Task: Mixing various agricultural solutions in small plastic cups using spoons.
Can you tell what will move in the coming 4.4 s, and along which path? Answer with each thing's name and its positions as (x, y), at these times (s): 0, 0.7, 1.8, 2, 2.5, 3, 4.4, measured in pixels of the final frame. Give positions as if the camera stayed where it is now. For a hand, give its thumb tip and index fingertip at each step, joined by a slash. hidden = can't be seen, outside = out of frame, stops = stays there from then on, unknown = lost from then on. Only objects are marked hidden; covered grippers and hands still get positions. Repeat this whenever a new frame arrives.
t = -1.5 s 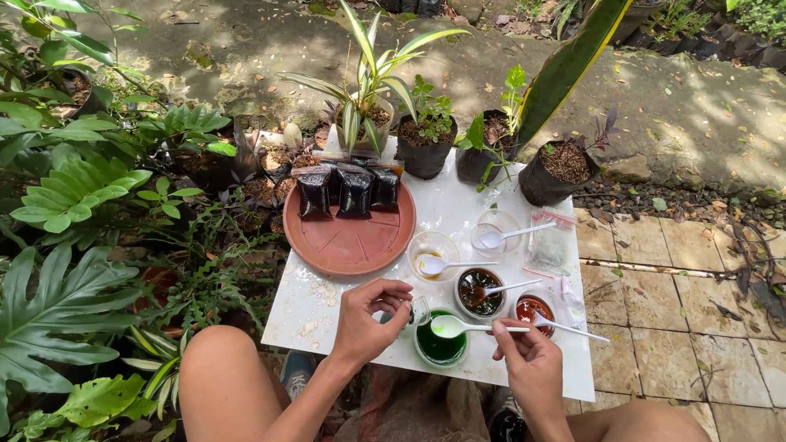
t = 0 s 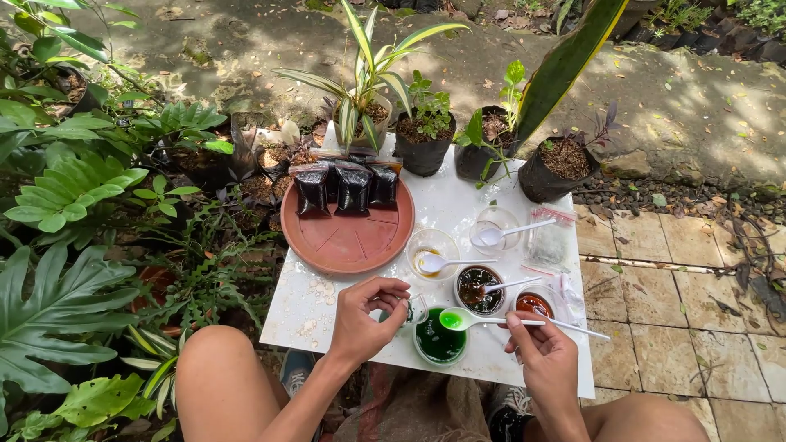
white plastic spoon: (486, 320) (461, 323) (469, 330) (471, 329) (475, 327) (487, 320) (486, 311)
right hand: (510, 319)/(509, 314) (476, 339)/(476, 325) (483, 327)/(481, 325) (483, 326)/(479, 324) (488, 324)/(485, 322) (507, 317)/(506, 312) (508, 322)/(506, 312)

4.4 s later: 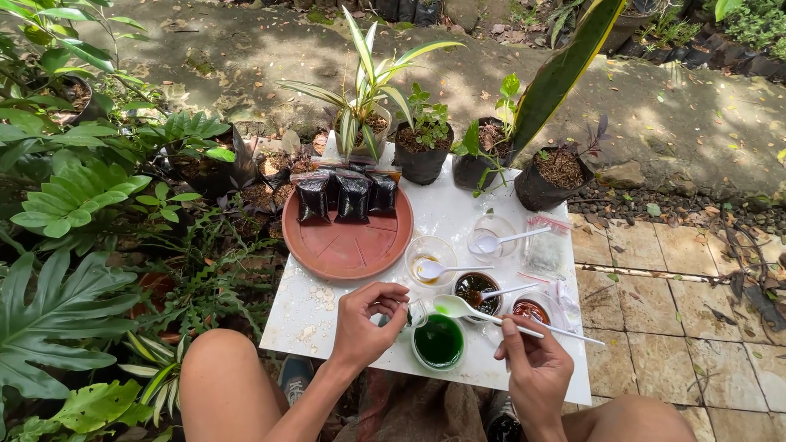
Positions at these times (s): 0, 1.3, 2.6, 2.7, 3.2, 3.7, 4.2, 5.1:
white plastic spoon: (484, 317) (473, 333) (488, 317) (488, 316) (462, 322) (484, 315) (470, 332) (473, 334)
right hand: (506, 327)/(504, 317) (486, 330)/(483, 327) (511, 318)/(508, 312) (511, 318)/(508, 312) (477, 334)/(474, 322) (507, 324)/(504, 315) (483, 330)/(481, 325) (487, 329)/(484, 326)

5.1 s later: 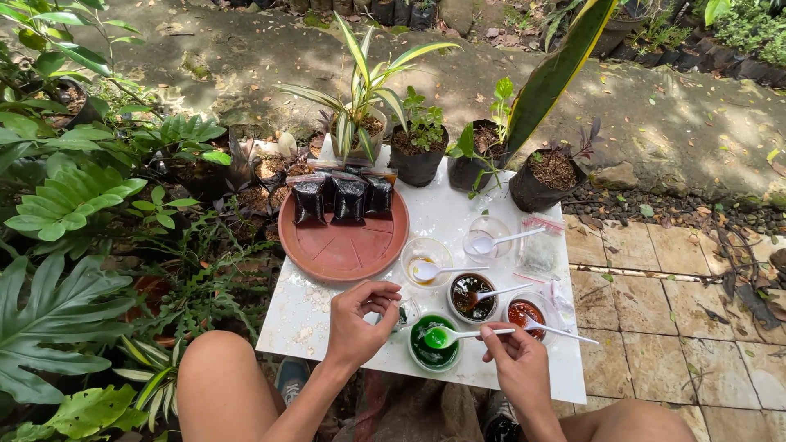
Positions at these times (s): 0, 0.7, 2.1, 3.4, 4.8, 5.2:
white plastic spoon: (469, 334) (476, 319) (468, 334) (480, 328) (456, 322) (476, 317)
right hand: (482, 330)/(480, 327) (499, 323)/(496, 316) (482, 330)/(479, 327) (498, 326)/(495, 322) (470, 336)/(469, 323) (494, 328)/(493, 318)

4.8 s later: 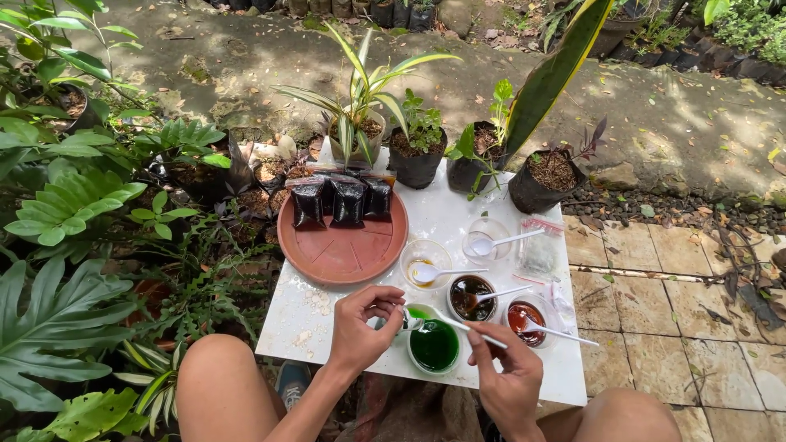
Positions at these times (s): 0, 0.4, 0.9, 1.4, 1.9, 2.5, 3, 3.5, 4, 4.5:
white plastic spoon: (456, 324) (477, 319) (469, 333) (462, 336) (467, 336) (480, 326) (475, 318) (466, 321) (474, 330) (463, 337)
right hand: (470, 337)/(469, 325) (494, 329)/(493, 319) (485, 331)/(482, 327) (475, 332)/(472, 330) (478, 331)/(476, 330) (501, 325)/(500, 319) (498, 322)/(496, 314) (485, 334)/(482, 324) (491, 329)/(489, 324) (476, 333)/(472, 328)

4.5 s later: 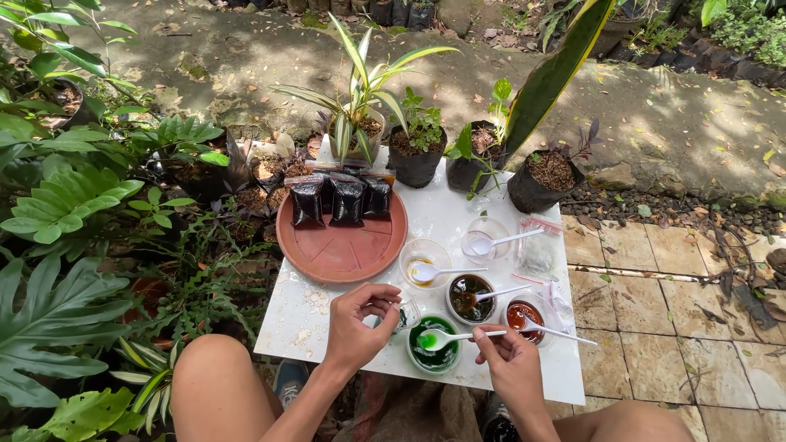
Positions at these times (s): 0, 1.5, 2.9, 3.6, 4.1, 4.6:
white plastic spoon: (462, 336) (450, 326) (466, 336) (461, 330) stops
right hand: (475, 332)/(471, 328) (464, 339)/(462, 327) (470, 331)/(465, 330) (506, 324)/(506, 348) (567, 332)/(548, 345) (482, 325)/(476, 339)

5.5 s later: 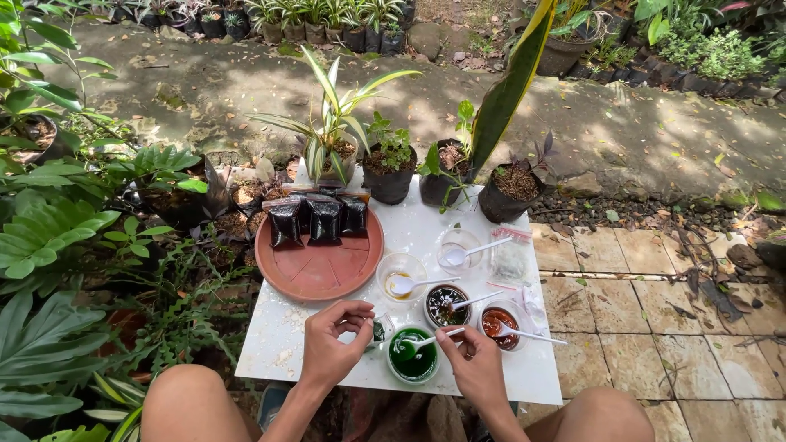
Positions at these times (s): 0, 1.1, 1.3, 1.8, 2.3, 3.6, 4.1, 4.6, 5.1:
white plastic spoon: (437, 338) (447, 337) (451, 333) (453, 326) (432, 330) (438, 342) (456, 342) (463, 336) (432, 334)
right hand: (438, 332)/(436, 336) (461, 329)/(456, 330) (467, 326)/(463, 326) (474, 321)/(471, 321) (448, 337)/(445, 328) (449, 334)/(445, 336) (473, 337)/(470, 332) (487, 331)/(483, 327) (450, 340)/(447, 333)

